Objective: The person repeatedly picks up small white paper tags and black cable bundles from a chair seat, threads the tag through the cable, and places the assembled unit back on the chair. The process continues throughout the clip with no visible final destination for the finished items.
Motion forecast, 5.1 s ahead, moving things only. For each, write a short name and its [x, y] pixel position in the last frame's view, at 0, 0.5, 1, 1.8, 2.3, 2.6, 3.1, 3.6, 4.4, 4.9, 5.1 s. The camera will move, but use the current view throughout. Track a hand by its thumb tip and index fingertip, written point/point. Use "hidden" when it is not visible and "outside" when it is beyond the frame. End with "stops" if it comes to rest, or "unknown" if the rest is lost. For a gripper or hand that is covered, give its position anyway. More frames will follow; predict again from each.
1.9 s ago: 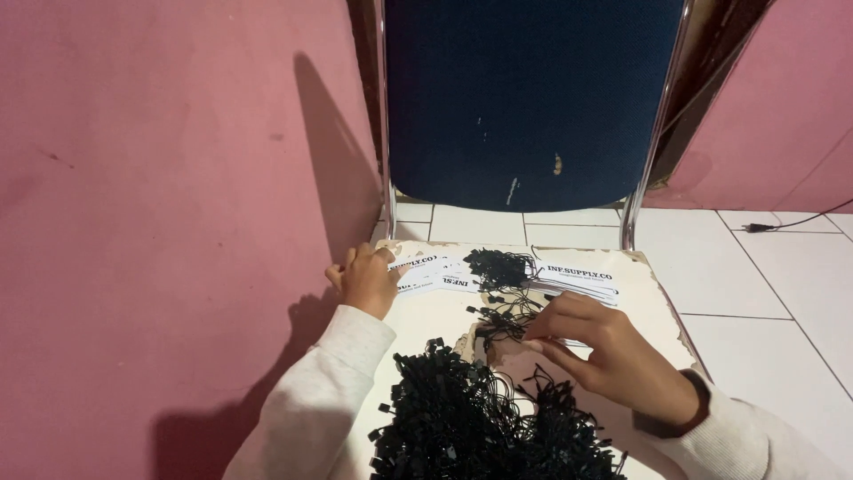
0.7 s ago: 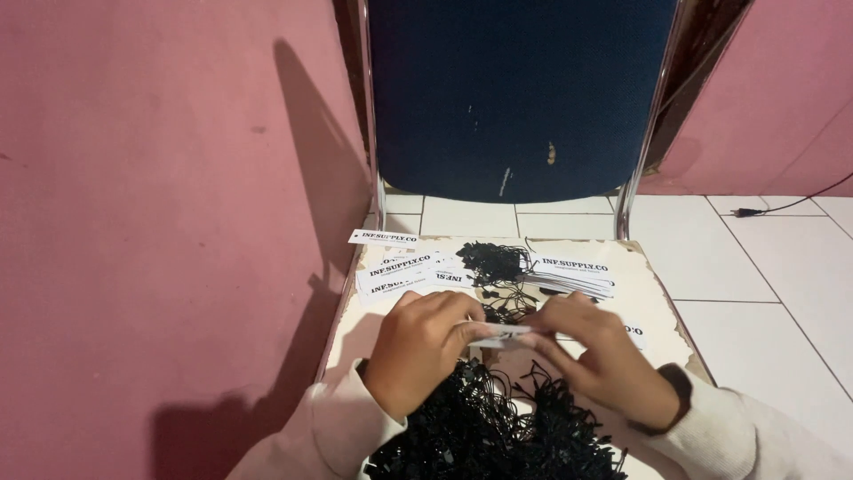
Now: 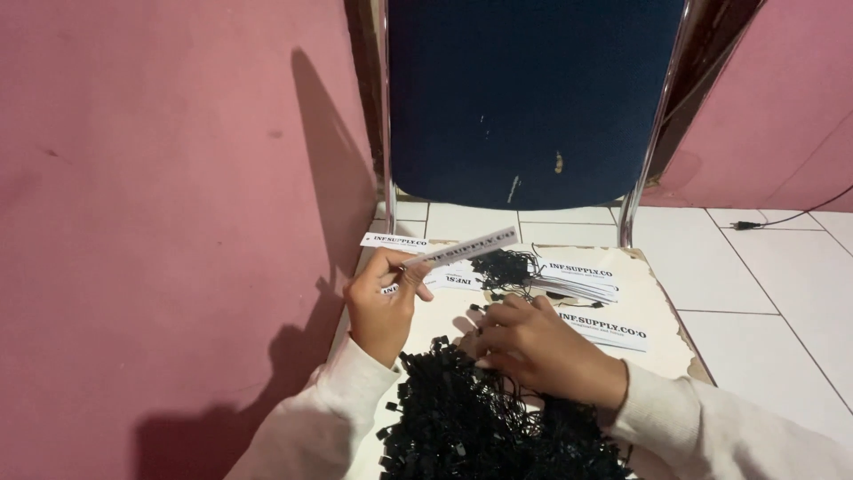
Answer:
white paper tag: [464, 249] [502, 398] [505, 375] [498, 277] [539, 323] [539, 334] [537, 336] [537, 347] [523, 369] [555, 338] [565, 335]
black tag string: hidden [486, 351] [464, 330] [494, 341] [514, 348] [510, 348] [501, 355] [498, 361] [489, 345] [461, 312] [479, 336]
left hand: [426, 263]/[417, 270] [465, 357]/[452, 355] [456, 346]/[455, 343] [454, 307]/[465, 305] [488, 345]/[500, 352] [495, 347]/[501, 362] [497, 353]/[511, 358] [505, 357]/[513, 356] [477, 339]/[485, 338] [411, 276]/[422, 283] [446, 294]/[443, 288]
right hand: [484, 369]/[473, 356] [496, 370]/[485, 357] [486, 371]/[455, 355] [544, 449]/[542, 438] [525, 360]/[515, 348] [530, 351]/[526, 352] [521, 362]/[509, 358] [514, 368]/[508, 360] [518, 381]/[518, 342] [555, 337]/[526, 317] [564, 325]/[532, 302]

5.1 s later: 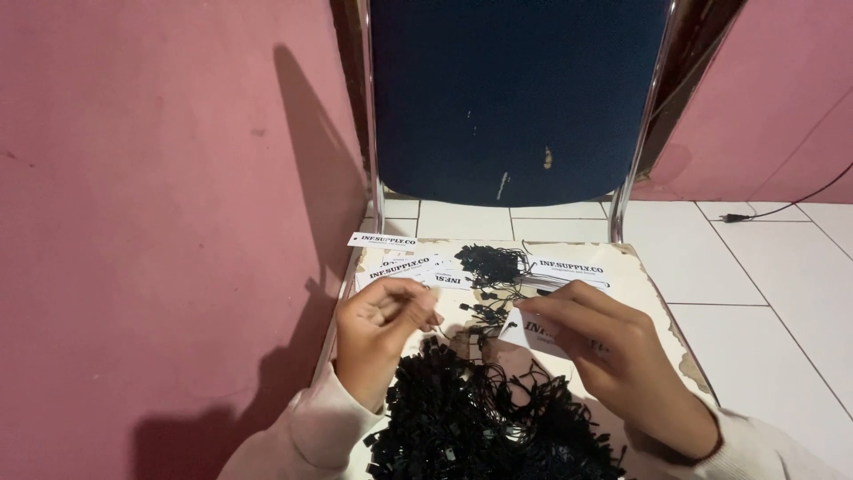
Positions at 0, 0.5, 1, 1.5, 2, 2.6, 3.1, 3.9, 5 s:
white paper tag: [553, 336] [538, 347] [542, 348] [544, 348] [574, 322] [574, 325] [609, 312] [578, 317] [578, 320]
black tag string: [467, 339] [495, 348] [498, 341] [493, 340] [516, 337] [515, 335] [542, 315] [520, 312] hidden
left hand: [433, 297]/[430, 290] [484, 364]/[497, 335] [482, 348]/[484, 332] [470, 334]/[472, 324] [486, 360]/[484, 367] [471, 339]/[474, 334] [511, 322]/[511, 320] [483, 295]/[493, 287] [359, 234]/[351, 231]
right hand: [552, 326]/[519, 303] [532, 348]/[506, 318] [538, 351]/[513, 318] [557, 351]/[518, 316] [579, 332]/[555, 294] [603, 328]/[565, 311] [605, 314]/[582, 292] [577, 310]/[564, 302] [590, 291]/[589, 301]

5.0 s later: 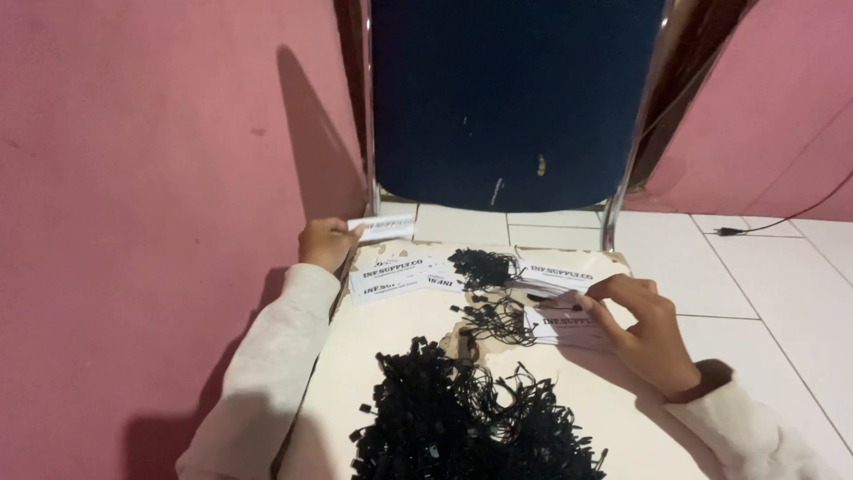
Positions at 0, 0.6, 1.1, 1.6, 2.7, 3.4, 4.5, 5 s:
white paper tag: [381, 228] [491, 288] [455, 273] [461, 272] [481, 286] [428, 263] [471, 417] [556, 415]
left hand: [357, 235]/[349, 231] [456, 292]/[441, 316] [434, 279]/[420, 302] [440, 281]/[423, 304] [444, 283]/[438, 297] [413, 277]/[437, 267] [450, 360]/[430, 374] [491, 379]/[502, 373]
right hand: [584, 299]/[582, 308] [528, 396]/[518, 386] [456, 428]/[434, 422] [465, 423]/[442, 431] [465, 422]/[452, 433] [463, 421]/[441, 426] [518, 333]/[514, 330] [503, 345]/[512, 334]

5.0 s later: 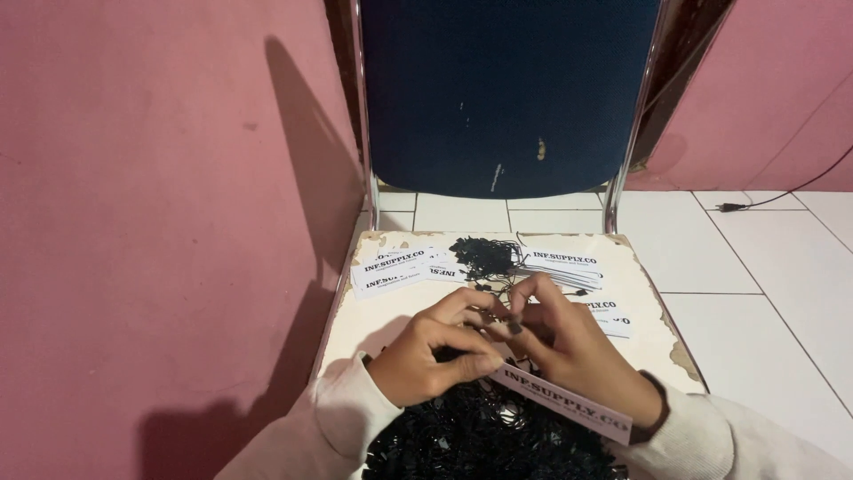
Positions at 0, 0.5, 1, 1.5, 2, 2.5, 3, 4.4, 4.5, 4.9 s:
white paper tag: [560, 399] [555, 389] [460, 243] [501, 286] [521, 290] [503, 307] [498, 340] [493, 328] stops
black tag string: [512, 328] [512, 339] [505, 327] [497, 314] [491, 326] [494, 330] hidden [496, 328] stops
left hand: [494, 364]/[505, 358] [496, 350]/[505, 346] [418, 264]/[422, 257] [456, 292]/[457, 298] [479, 314]/[483, 306] [485, 323]/[494, 315] [491, 331]/[499, 315] [482, 318]/[493, 315] stops
right hand: [505, 330]/[513, 319] [497, 350]/[515, 336] [530, 358]/[501, 353] [503, 330]/[506, 335] [502, 333]/[502, 340] [504, 332]/[514, 349] [500, 338]/[507, 355] [500, 335]/[500, 350] [501, 334]/[500, 352] [503, 331]/[493, 342]

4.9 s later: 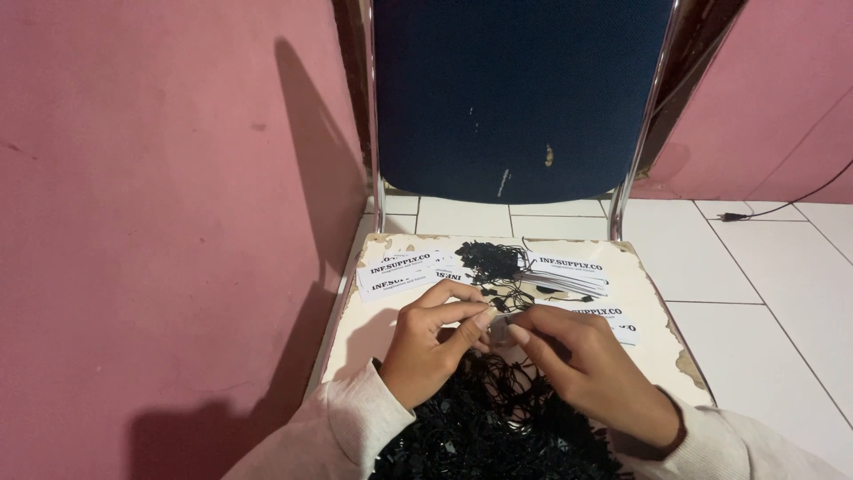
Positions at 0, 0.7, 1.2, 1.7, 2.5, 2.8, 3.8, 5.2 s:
white paper tag: [501, 331] [509, 341] [535, 330] [561, 318] [582, 311] [569, 318] [580, 319] [584, 315]
black tag string: [505, 324] [505, 323] [510, 333] [488, 288] [523, 308] [521, 312] hidden hidden
left hand: [490, 318]/[500, 315] [495, 326]/[507, 322] [504, 336]/[502, 331] [439, 275]/[446, 281] [494, 307]/[491, 297] [498, 316]/[500, 313] [430, 277]/[438, 262] [422, 285]/[429, 270]
right hand: [512, 332]/[501, 343] [510, 330]/[515, 306] [502, 335]/[521, 338] [550, 300]/[536, 293] [564, 342]/[553, 310] [553, 336]/[546, 310] [573, 341]/[545, 296] [479, 324]/[472, 263]

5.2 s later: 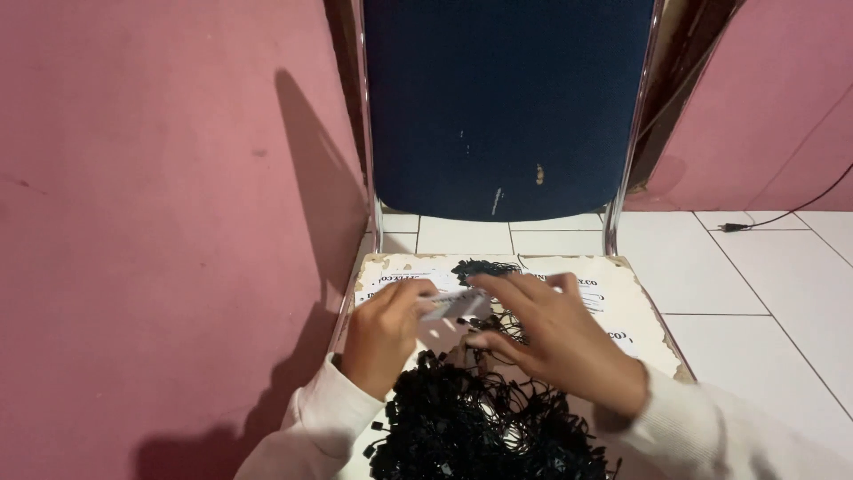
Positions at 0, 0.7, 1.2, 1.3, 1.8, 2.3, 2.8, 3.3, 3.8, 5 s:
white paper tag: [450, 303] [447, 314] [454, 306] [453, 287] [468, 304] [436, 281] [439, 283] [437, 285] [498, 456] [460, 365]
white paper tag: [453, 311] [441, 321] [450, 322] [428, 308] [419, 306] [409, 304] stops
black tag string: hidden hidden hidden hidden hidden hidden hidden [494, 415] [487, 387] [485, 411]
left hand: [422, 304]/[428, 289] [426, 303]/[434, 303] [431, 318]/[431, 299] [413, 301]/[415, 283] [431, 310]/[430, 297] [402, 293]/[394, 291] [405, 292]/[398, 290] [406, 294]/[400, 288] [462, 408]/[462, 406] [414, 360]/[419, 352]
right hand: [478, 341]/[470, 281] [470, 330]/[467, 297] [489, 309]/[485, 310] [503, 295]/[495, 295] [495, 307]/[504, 312] [514, 406]/[499, 411] [508, 431]/[498, 431] [500, 425]/[495, 417] [497, 393]/[484, 393] [497, 453]/[498, 447]

